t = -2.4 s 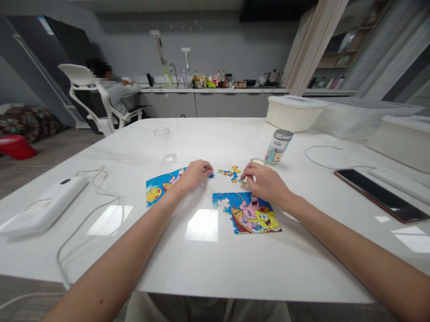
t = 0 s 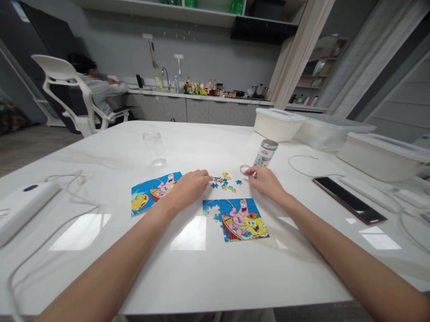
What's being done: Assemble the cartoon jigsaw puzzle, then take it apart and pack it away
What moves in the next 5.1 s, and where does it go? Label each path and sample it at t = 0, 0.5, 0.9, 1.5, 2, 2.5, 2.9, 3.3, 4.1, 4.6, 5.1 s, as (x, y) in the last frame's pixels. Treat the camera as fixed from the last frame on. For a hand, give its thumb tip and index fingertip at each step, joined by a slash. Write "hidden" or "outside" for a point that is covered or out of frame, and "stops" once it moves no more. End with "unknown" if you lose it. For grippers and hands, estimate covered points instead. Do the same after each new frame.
left hand: (204, 183)/(210, 185) (189, 176)/(191, 180) (192, 179)/(193, 182) (192, 179)/(193, 183) (192, 179)/(193, 182) (192, 179)/(194, 183) (192, 180)/(194, 183) (193, 180)/(195, 183) (194, 182)/(197, 184) stops
right hand: (251, 177)/(244, 175) (234, 187)/(236, 186) (236, 188)/(237, 187) (237, 188)/(236, 187) (237, 187)/(235, 187) (238, 188)/(237, 188) (240, 188)/(239, 186) (242, 187)/(240, 187) (241, 188)/(239, 186) (241, 187)/(239, 186) (239, 184)/(236, 185)

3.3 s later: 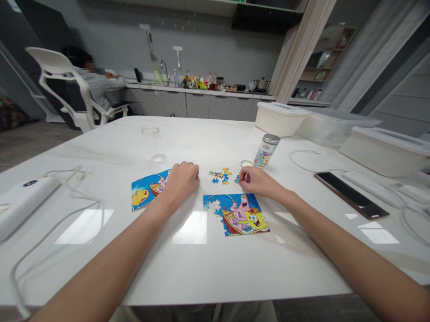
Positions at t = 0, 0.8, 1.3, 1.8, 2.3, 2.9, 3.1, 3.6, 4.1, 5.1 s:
yellow and light-blue jigsaw piece: (237, 181) (237, 181) (237, 181) (237, 179) (223, 195) (223, 197) (223, 196) (221, 201) (218, 205) (217, 207)
left hand: (193, 175)/(195, 178) (194, 177)/(197, 179) (196, 178)/(197, 180) (196, 177)/(197, 180) (196, 177)/(197, 180) (197, 177)/(198, 180) (196, 177)/(198, 180) (196, 177)/(199, 179) (215, 205)/(210, 209) (211, 207)/(210, 209)
right hand: (243, 183)/(241, 183) (242, 183)/(240, 181) (241, 183)/(240, 181) (239, 179)/(237, 180) (226, 194)/(221, 196) (223, 196)/(225, 191) (223, 196)/(224, 191) (223, 202)/(221, 199) (222, 205)/(218, 201) (219, 211)/(220, 205)

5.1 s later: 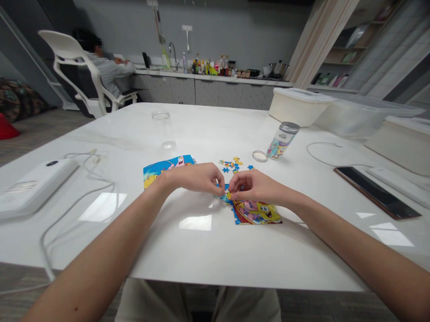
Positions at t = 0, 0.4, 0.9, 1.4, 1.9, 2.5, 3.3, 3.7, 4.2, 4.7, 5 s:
yellow and light-blue jigsaw piece: (226, 196) (227, 197) (228, 199) (228, 203) (223, 197) (224, 203) (225, 218) (220, 221) (221, 215) (219, 216) (218, 222)
left hand: (222, 195)/(220, 197) (223, 195)/(220, 198) (223, 199)/(220, 202) (225, 202)/(220, 204) (220, 194)/(214, 194) (220, 229)/(227, 215) (217, 235)/(225, 233) (214, 230)/(219, 231) (214, 226)/(222, 220) (215, 227)/(223, 221) (216, 229)/(219, 229)
right hand: (230, 200)/(230, 194) (232, 204)/(231, 196) (231, 201)/(230, 197) (231, 200)/(229, 199) (229, 194)/(225, 196) (237, 200)/(228, 207) (239, 184)/(230, 189) (245, 171)/(239, 175) (243, 176)/(237, 178) (242, 177)/(236, 180) (247, 169)/(241, 172)

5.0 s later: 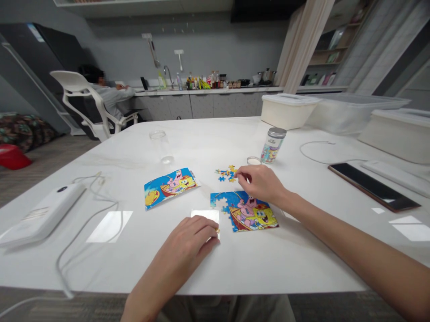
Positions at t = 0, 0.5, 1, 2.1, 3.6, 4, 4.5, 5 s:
blue jigsaw piece: (222, 178) (222, 178) (222, 178) (222, 198) (217, 216) (219, 220) stops
yellow and light-blue jigsaw piece: (218, 231) (217, 189) (215, 173) hidden (207, 182) stops
left hand: (214, 238)/(218, 238) (213, 195)/(217, 193) (218, 177)/(219, 176) (219, 200)/(224, 197) (193, 182)/(189, 188) stops
right hand: (241, 176)/(236, 179) (253, 164)/(249, 168) (251, 168)/(248, 173) (243, 176)/(239, 182) (221, 216)/(219, 218) (225, 203)/(220, 208) (225, 223)/(222, 222) (232, 206)/(231, 208)

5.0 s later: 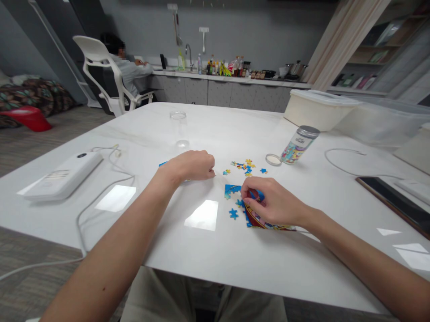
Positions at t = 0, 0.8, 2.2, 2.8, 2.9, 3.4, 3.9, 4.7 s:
blue jigsaw piece: (234, 214) (233, 215) (235, 194) (234, 191) (234, 192) (233, 193) stops
left hand: (210, 172)/(204, 175) (212, 175)/(208, 179) (225, 193)/(213, 189) (227, 195)/(214, 190) (227, 195)/(214, 190) (229, 195)/(216, 191) (228, 192)/(219, 188) (227, 189)/(226, 186)
right hand: (249, 201)/(247, 202) (240, 216)/(238, 213) (240, 193)/(235, 194) (239, 193)/(235, 193) (240, 194)/(235, 194) (240, 196)/(235, 200) (239, 201)/(240, 208) (240, 198)/(235, 203)

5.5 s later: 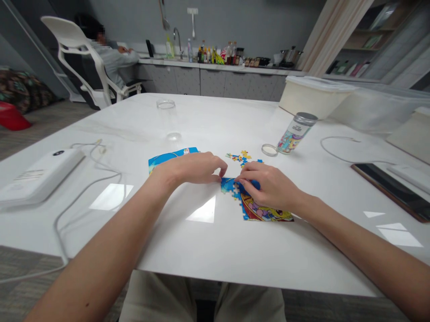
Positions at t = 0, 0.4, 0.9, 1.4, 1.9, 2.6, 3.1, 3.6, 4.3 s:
left hand: (218, 178)/(221, 179) (229, 184)/(229, 176) (226, 186)/(231, 179) (227, 188)/(233, 179) (221, 169)/(219, 172) (216, 169)/(214, 168) (217, 168)/(219, 167) stops
right hand: (243, 181)/(238, 187) (245, 176)/(241, 183) (252, 167)/(247, 174) (252, 167)/(248, 176) (261, 157)/(253, 160) (264, 164)/(257, 161) (260, 162)/(252, 158) (252, 166)/(246, 162) (254, 167)/(249, 163)

